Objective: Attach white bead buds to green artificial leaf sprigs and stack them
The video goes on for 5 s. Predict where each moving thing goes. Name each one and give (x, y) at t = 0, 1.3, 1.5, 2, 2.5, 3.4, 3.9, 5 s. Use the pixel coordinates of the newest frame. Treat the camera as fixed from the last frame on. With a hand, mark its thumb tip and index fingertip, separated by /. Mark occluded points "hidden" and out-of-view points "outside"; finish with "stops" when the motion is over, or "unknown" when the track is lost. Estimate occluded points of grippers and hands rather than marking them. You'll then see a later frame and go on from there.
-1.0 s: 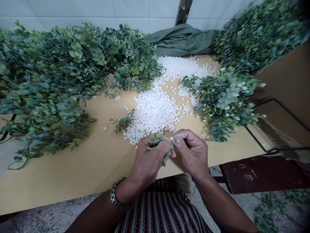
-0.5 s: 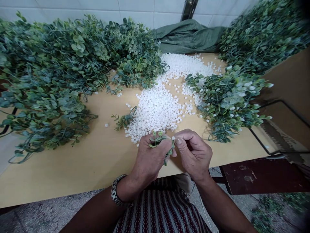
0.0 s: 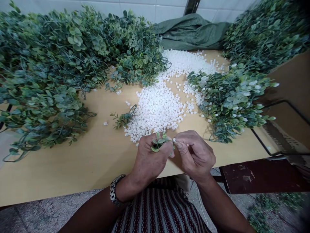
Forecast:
green artificial leaf sprig: (162, 142) (167, 145) (167, 145) (170, 152) (141, 158) (139, 152) (128, 149) (158, 138)
white bead bud: (174, 140) (181, 144) (181, 144) (172, 157) (162, 174) (158, 166) (148, 161) (178, 154)
left hand: (169, 144)/(172, 157) (176, 148)/(170, 157) (176, 147)/(168, 156) (181, 154)/(177, 159) (155, 154)/(156, 160) (151, 145)/(152, 147) (143, 141)/(143, 144) (169, 133)/(170, 138)
right hand: (178, 142)/(174, 144) (182, 148)/(179, 147) (181, 149)/(178, 149) (181, 148)/(179, 152) (174, 144)/(170, 145) (161, 147)/(161, 149) (159, 147)/(157, 150) (175, 127)/(174, 130)

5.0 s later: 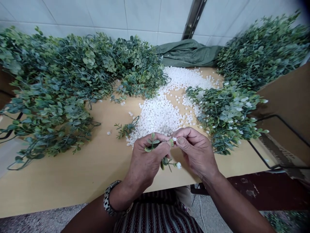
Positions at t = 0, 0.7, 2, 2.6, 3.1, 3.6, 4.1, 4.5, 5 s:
green artificial leaf sprig: (159, 149) (161, 149) (161, 151) (164, 154) (167, 155) (168, 156) (175, 168) (171, 175) (150, 171)
white bead bud: (179, 165) (179, 164) (178, 168) (180, 170) (181, 166) (182, 166) (187, 195) (183, 195) (154, 193)
white bead bud: (175, 139) (174, 139) (171, 143) (172, 145) (177, 146) hidden hidden hidden (160, 161)
left hand: (170, 144)/(171, 149) (172, 144)/(173, 148) (170, 146)/(172, 151) (172, 148)/(174, 153) (177, 148)/(177, 154) (176, 149)/(176, 155) (183, 166)/(183, 178) (176, 169)/(178, 177) (156, 158)/(156, 161)
right hand: (175, 139)/(174, 142) (175, 140)/(175, 142) (174, 146)/(170, 150) (177, 153)/(170, 149) (180, 150)/(177, 149) (180, 153)/(174, 153) (181, 157)/(180, 160) (179, 168)/(180, 171) (167, 150)/(164, 154)

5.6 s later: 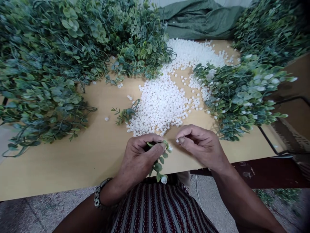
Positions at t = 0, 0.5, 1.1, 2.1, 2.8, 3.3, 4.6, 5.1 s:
green artificial leaf sprig: (159, 159) (158, 157) (156, 157) (173, 158) (175, 161) (174, 156) hidden hidden
small green sprig with looped stem: (125, 114) (125, 114) (125, 114) (125, 114) (125, 114) (125, 114) (125, 114) (124, 104)
white bead bud: (164, 179) (162, 178) (161, 178) (180, 184) (179, 188) (181, 180) hidden hidden
white bead bud: (170, 149) (168, 147) (167, 147) (186, 154) (185, 154) (186, 148) hidden hidden
white bead bud: hidden hidden (173, 138) (184, 141) (184, 145) (180, 134) hidden hidden
left hand: (168, 145)/(168, 147) (164, 145)/(165, 146) (163, 144)/(166, 147) (180, 143)/(183, 151) (182, 147)/(186, 159) (183, 141)/(184, 145) (115, 130)/(123, 128) (124, 146)/(132, 141)
right hand: (178, 139)/(177, 142) (179, 136)/(172, 133) (176, 139)/(173, 141) (184, 144)/(186, 145) (184, 147)/(186, 151) (191, 150)/(189, 139) (166, 112)/(157, 99) (141, 99)/(137, 103)

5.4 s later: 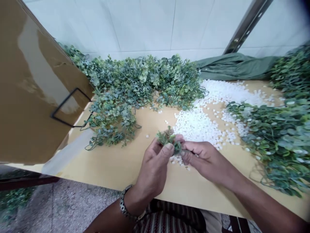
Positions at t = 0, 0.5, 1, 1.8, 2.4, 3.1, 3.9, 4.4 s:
small green sprig with looped stem: (170, 141) (181, 159) (193, 167) (173, 160) (184, 168) (193, 170) stops
left hand: (174, 144)/(177, 137) (191, 157)/(189, 153) (196, 166)/(199, 171) (179, 154)/(176, 156) (192, 165)/(188, 167) (199, 166)/(198, 173) (197, 168)/(204, 171) (199, 169)/(203, 171)
right hand: (180, 152)/(186, 165) (189, 183)/(187, 184) (204, 168)/(200, 174) (195, 171)/(189, 172) (202, 169)/(207, 174) (203, 169)/(207, 173) stops

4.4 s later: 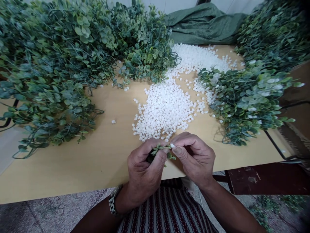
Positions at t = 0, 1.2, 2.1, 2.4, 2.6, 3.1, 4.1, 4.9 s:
small green sprig with looped stem: (163, 151) (165, 154) (167, 154) (167, 154) (168, 154) (172, 153) (184, 132) (195, 112)
white bead bud: (172, 146) (174, 148) (177, 147) (177, 147) (177, 146) (184, 145) (201, 125) (213, 108)
left hand: (167, 149)/(171, 151) (168, 154)/(176, 154) (168, 154)/(177, 152) (169, 154)/(178, 152) (170, 153)/(179, 152) (174, 153)/(181, 151) (193, 131)/(199, 137) (205, 111)/(209, 114)
right hand: (172, 148)/(174, 150) (174, 152)/(175, 152) (176, 149)/(178, 152) (176, 151)/(178, 152) (176, 150)/(178, 151) (185, 146)/(185, 150) (200, 130)/(203, 132) (211, 113)/(215, 112)

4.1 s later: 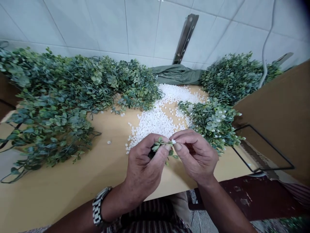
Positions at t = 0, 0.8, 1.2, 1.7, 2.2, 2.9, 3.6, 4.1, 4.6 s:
small green sprig with looped stem: (162, 146) (170, 134) (171, 135) (172, 135) (171, 137) (171, 139) (170, 138) (166, 139) (164, 143)
white bead bud: (173, 142) (181, 131) (180, 131) (181, 132) (181, 134) (178, 136) (178, 136) (175, 138) (171, 141)
left hand: (168, 146)/(171, 150) (176, 133)/(178, 135) (175, 135)/(179, 138) (175, 135)/(179, 137) (173, 137)/(180, 140) (172, 137)/(177, 144) (172, 137)/(177, 143) (168, 139)/(170, 142) (167, 141)/(170, 145)
right hand: (174, 146)/(174, 146) (181, 135)/(181, 133) (180, 135)/(181, 134) (180, 137)/(181, 135) (180, 139)/(180, 136) (180, 140)/(177, 140) (179, 139)/(177, 142) (178, 142)/(174, 142) (176, 147)/(170, 146)

